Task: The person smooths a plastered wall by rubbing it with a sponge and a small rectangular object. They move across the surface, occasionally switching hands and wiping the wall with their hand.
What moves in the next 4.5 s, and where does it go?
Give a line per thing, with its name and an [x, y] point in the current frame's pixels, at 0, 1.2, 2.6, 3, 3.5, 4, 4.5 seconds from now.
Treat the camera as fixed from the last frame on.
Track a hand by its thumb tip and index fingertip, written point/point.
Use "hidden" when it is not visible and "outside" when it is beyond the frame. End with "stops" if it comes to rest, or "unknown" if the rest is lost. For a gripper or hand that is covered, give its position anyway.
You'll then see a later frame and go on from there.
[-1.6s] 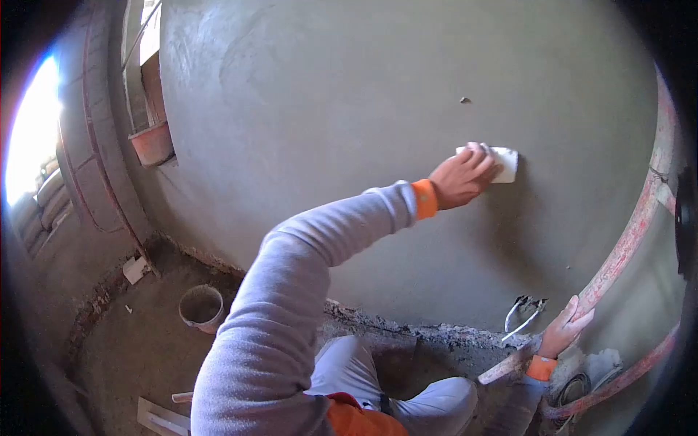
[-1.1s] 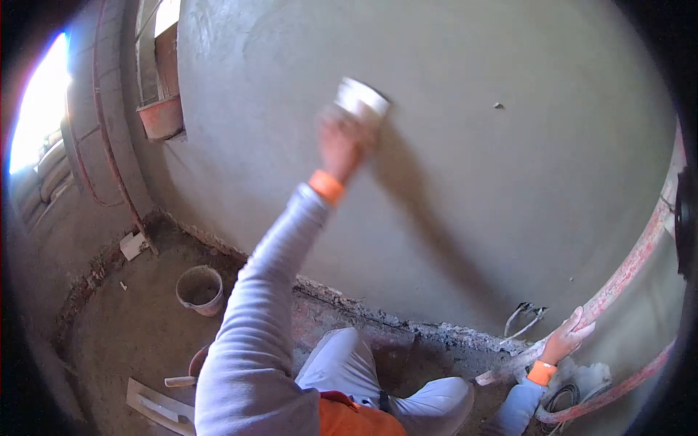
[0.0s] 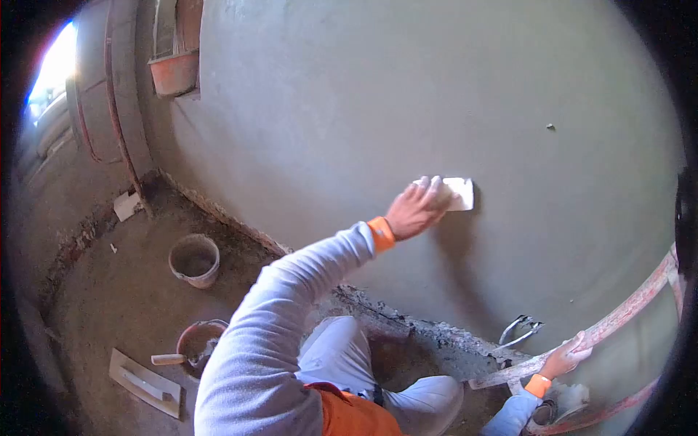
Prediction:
white rectangular sponge float: [447, 194] [464, 174] [421, 92] [425, 83] outside [314, 23] [273, 29]
left hand: [436, 203]/[443, 179] [452, 192]/[467, 167] [411, 115]/[427, 94] [410, 102]/[423, 80] [320, 14]/[315, 1] [316, 39]/[315, 22] [283, 37]/[280, 21]

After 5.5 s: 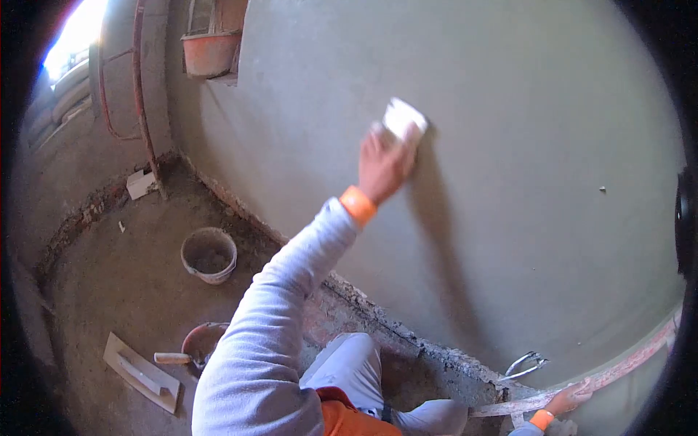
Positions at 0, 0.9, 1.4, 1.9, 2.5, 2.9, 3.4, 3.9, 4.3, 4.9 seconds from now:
white rectangular sponge float: [400, 125] [421, 120] [435, 61] [451, 10] [487, 5] [466, 164] [534, 109] outside [489, 231] [555, 168]
left hand: [406, 152]/[412, 127] [423, 145]/[428, 119] [441, 84]/[435, 62] [458, 26]/[453, 9] [479, 24]/[495, 6] [449, 178]/[475, 174] [515, 130]/[536, 112] [565, 9]/outside [476, 239]/[502, 234] [533, 185]/[556, 171]

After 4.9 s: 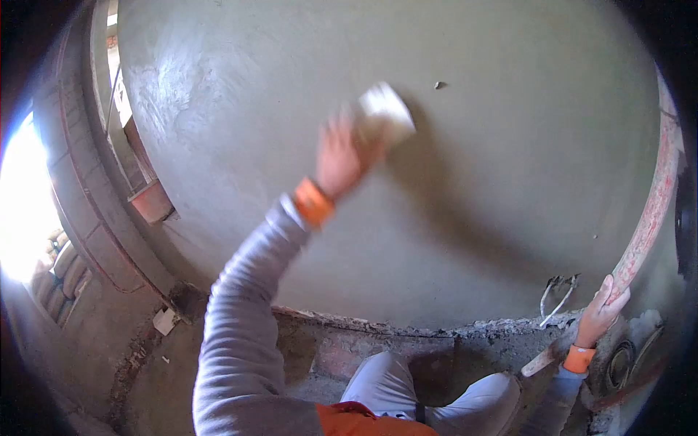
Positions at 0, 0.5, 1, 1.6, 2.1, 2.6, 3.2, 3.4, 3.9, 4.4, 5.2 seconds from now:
white rectangular sponge float: [382, 118] outside [428, 203] [445, 208] [380, 281] [371, 312] [364, 271] [446, 141] outside outside outside
left hand: [377, 149]/[380, 121] outside [420, 221]/[438, 204] [436, 227]/[452, 208] [380, 301]/[361, 267] [363, 329]/[377, 295] [301, 310]/[329, 258] [249, 204]/[220, 194] unknown
right hand: [611, 279]/[620, 280] [611, 280]/[619, 280] [610, 279]/[623, 279] [609, 280]/[623, 279] [608, 281]/[621, 280] [435, 323]/[409, 330] [395, 297]/[364, 274] [456, 181]/[462, 154] outside outside outside

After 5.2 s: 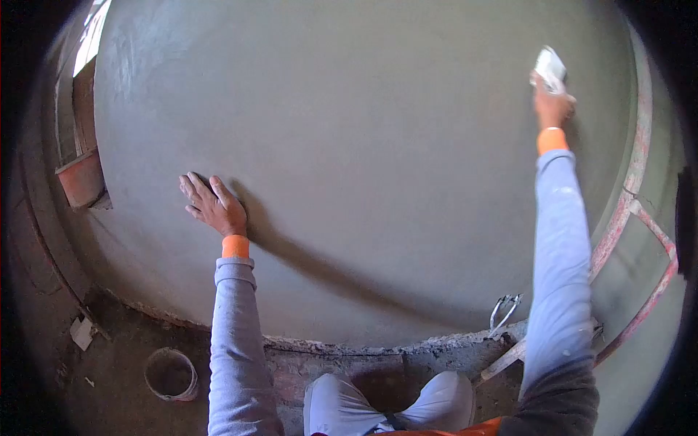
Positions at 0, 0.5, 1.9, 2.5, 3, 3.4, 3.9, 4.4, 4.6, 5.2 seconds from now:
white rectangular sponge float: [551, 73] [500, 70] [560, 145] [560, 155] [522, 184] [387, 300] [568, 115] [430, 20] outside outside
right hand: [529, 72]/[544, 77] [485, 95]/[502, 92] [545, 148]/[556, 149] [546, 166]/[553, 170] [514, 206]/[524, 203] [396, 313]/[394, 302] [555, 124]/[571, 116] [436, 47]/[438, 23] outside [358, 13]/outside

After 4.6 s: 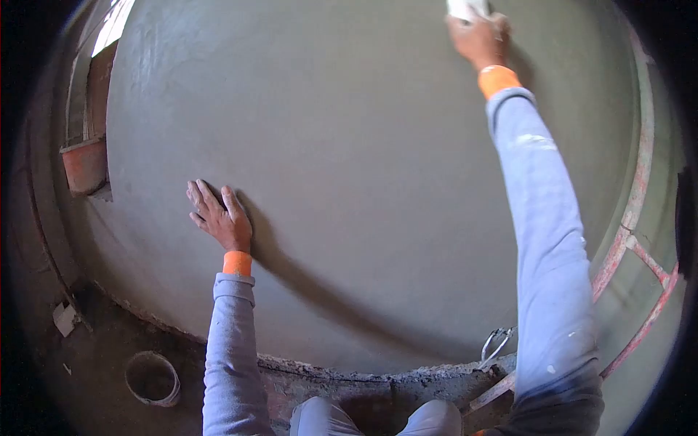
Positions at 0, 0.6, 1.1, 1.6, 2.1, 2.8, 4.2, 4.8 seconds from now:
white rectangular sponge float: [468, 8] [383, 22] outside outside outside outside [532, 51] [553, 67]
right hand: [449, 19]/[469, 10] [390, 42]/[394, 17] [363, 12]/outside outside outside outside [518, 63]/[533, 61] [536, 74]/[555, 80]

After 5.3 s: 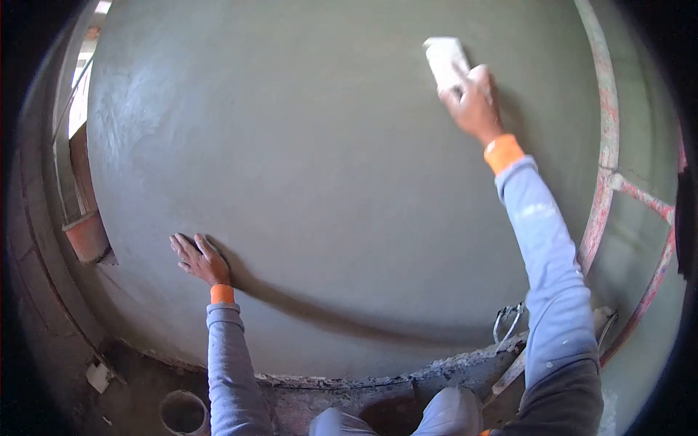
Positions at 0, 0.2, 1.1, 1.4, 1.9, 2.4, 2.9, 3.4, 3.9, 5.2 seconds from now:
white rectangular sponge float: [448, 65] [541, 107] [514, 149] [505, 289] [439, 335] [423, 350] [247, 258] [187, 219] [209, 191] [155, 132]
right hand: [442, 89]/[454, 69] [521, 111]/[533, 103] [507, 175]/[523, 157] [492, 305]/[514, 289] [473, 334]/[442, 331] [444, 350]/[420, 360] [538, 296]/[554, 284] [566, 273]/[588, 261] [566, 272]/[581, 266] [568, 274]/[583, 268]

